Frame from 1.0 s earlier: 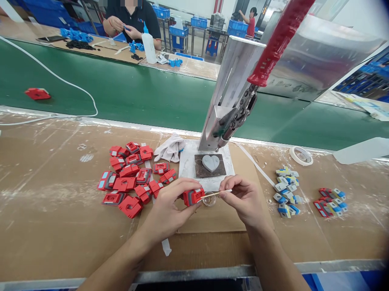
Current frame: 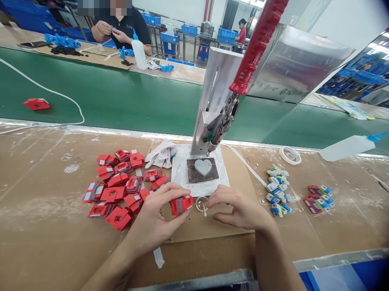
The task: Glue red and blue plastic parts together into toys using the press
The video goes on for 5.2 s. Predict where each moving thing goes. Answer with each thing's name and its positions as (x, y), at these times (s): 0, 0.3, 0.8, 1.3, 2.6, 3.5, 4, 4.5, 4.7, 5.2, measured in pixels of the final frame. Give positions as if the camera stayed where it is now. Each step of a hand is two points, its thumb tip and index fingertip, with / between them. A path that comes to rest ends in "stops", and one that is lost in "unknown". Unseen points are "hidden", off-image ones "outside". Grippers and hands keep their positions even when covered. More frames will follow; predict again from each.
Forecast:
red plastic toy part: (181, 205) (175, 203) (174, 202) (184, 200) (180, 202) (184, 209) (182, 205) (178, 181) (190, 161) (204, 157)
blue, yellow and grey toy part: hidden hidden (275, 210) (237, 178) (192, 205) (197, 213) (197, 208) hidden hidden hidden
left hand: (187, 206)/(193, 196) (181, 206)/(184, 194) (183, 207)/(182, 191) (191, 210)/(190, 191) (180, 204)/(187, 199) (181, 215)/(190, 209) (187, 215)/(173, 200) (189, 189)/(179, 177) (195, 170)/(189, 157) (209, 166)/(205, 152)
right hand: (216, 213)/(209, 211) (303, 182)/(302, 181) (276, 214)/(270, 206) (253, 185)/(247, 167) (185, 214)/(191, 202) (190, 226)/(192, 212) (198, 209)/(198, 202) (229, 177)/(228, 185) (285, 115)/(287, 112) (246, 42)/(255, 12)

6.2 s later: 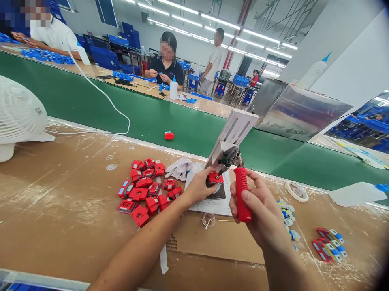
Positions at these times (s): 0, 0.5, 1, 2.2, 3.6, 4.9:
red plastic toy part: (175, 192) (175, 192) (175, 192) (174, 192) (183, 182) (205, 214)
thin wooden glue stick: (226, 221) (226, 221) hidden hidden (217, 215) (223, 213)
red press lever handle: (243, 195) (243, 195) (231, 182) (227, 182) stops
left hand: (216, 185)/(218, 175) (216, 186)/(218, 175) (215, 185)/(217, 177) (177, 194)/(175, 191) (188, 188)/(182, 176) (207, 223)/(210, 210)
right hand: (245, 188)/(242, 173) (238, 186)/(234, 175) (219, 179)/(220, 179) (206, 234)/(203, 231) (219, 210)/(220, 213) (231, 208)/(234, 209)

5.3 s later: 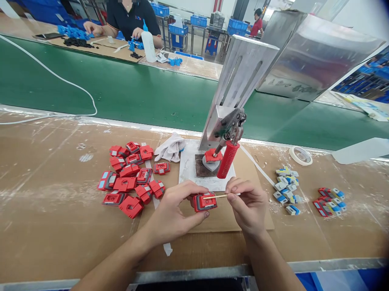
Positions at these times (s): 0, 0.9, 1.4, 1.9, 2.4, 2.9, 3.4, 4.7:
red plastic toy part: (204, 201) (198, 199) (193, 193) (191, 191) (198, 196) (199, 198) (196, 198) (175, 176)
thin wooden glue stick: (220, 196) (227, 194) (223, 196) (219, 195) (224, 194) (215, 198) (217, 197) (228, 197)
left hand: (206, 211)/(211, 197) (200, 204)/(207, 192) (195, 198)/(201, 189) (193, 195)/(200, 188) (198, 200)/(206, 193) (203, 203)/(209, 196) (198, 202)/(207, 195) (179, 174)/(175, 165)
right hand: (228, 194)/(231, 196) (227, 191)/(231, 193) (227, 195)/(228, 198) (219, 195)/(217, 199) (232, 192)/(238, 192) (221, 196)/(225, 198) (223, 194)/(227, 196) (282, 196)/(280, 192)

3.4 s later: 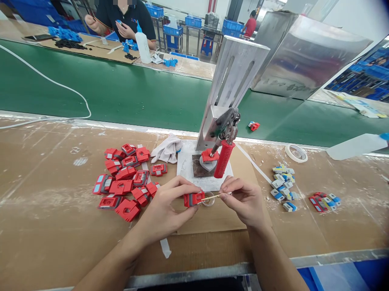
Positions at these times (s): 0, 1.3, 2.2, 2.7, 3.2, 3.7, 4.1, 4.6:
red plastic toy part: (194, 199) (172, 177) (194, 208) (192, 212) (187, 196) (189, 172) (189, 166) (185, 167)
blue, yellow and grey toy part: hidden (280, 195) (248, 216) (207, 218) (197, 205) (194, 175) (194, 168) (191, 169)
thin wooden glue stick: (215, 196) (226, 195) stops
red press lever handle: (224, 159) (224, 159) (224, 159) (224, 159) (224, 159) (223, 159) (282, 159) (281, 24)
left hand: (195, 202)/(204, 195) (175, 175)/(172, 166) (191, 216)/(199, 190) (194, 219)/(202, 196) (203, 213)/(197, 175) (191, 180)/(207, 172) (190, 174)/(204, 167) (185, 176)/(201, 167)
right hand: (220, 194)/(224, 196) (279, 194)/(277, 189) (249, 233)/(251, 198) (205, 233)/(197, 210) (200, 217)/(193, 204) (221, 194)/(210, 174) unknown

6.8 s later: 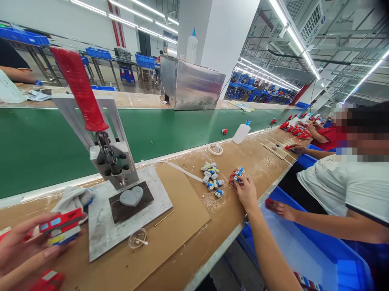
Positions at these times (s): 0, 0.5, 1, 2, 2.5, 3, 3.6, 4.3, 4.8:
red plastic toy part: hidden (81, 212) (125, 189) (127, 190) (121, 193) (126, 189) stops
red plastic toy part: (50, 249) (50, 249) (50, 249) (50, 249) (50, 249) (50, 249) (50, 247) (14, 262) (12, 280)
red press lever handle: (80, 89) (80, 89) (88, 98) (124, 199) (127, 189) (124, 192) stops
right hand: (236, 182)/(235, 179) (218, 172)/(221, 166) (81, 129)/(79, 95) (116, 208)/(114, 199) (121, 197)/(125, 183) unknown

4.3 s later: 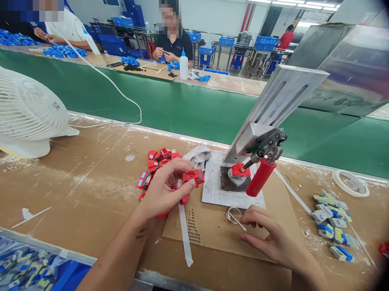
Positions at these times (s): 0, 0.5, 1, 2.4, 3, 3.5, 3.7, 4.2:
red plastic toy part: (193, 177) (197, 190) (195, 191) (204, 186) (211, 194) (226, 216) stops
thin wooden glue stick: hidden hidden hidden (244, 214) (254, 214) (248, 216) (244, 216) (243, 215)
left hand: (193, 181)/(193, 174) (196, 198)/(193, 194) (194, 196)/(193, 193) (211, 193)/(203, 179) (219, 205)/(213, 188) (233, 229)/(232, 211) stops
right hand: (243, 231)/(242, 228) (243, 233)/(241, 229) (243, 231)/(242, 232) (252, 215)/(250, 217) (265, 212)/(267, 215) (264, 216)/(267, 218) (258, 216)/(262, 218) (255, 216)/(260, 219)

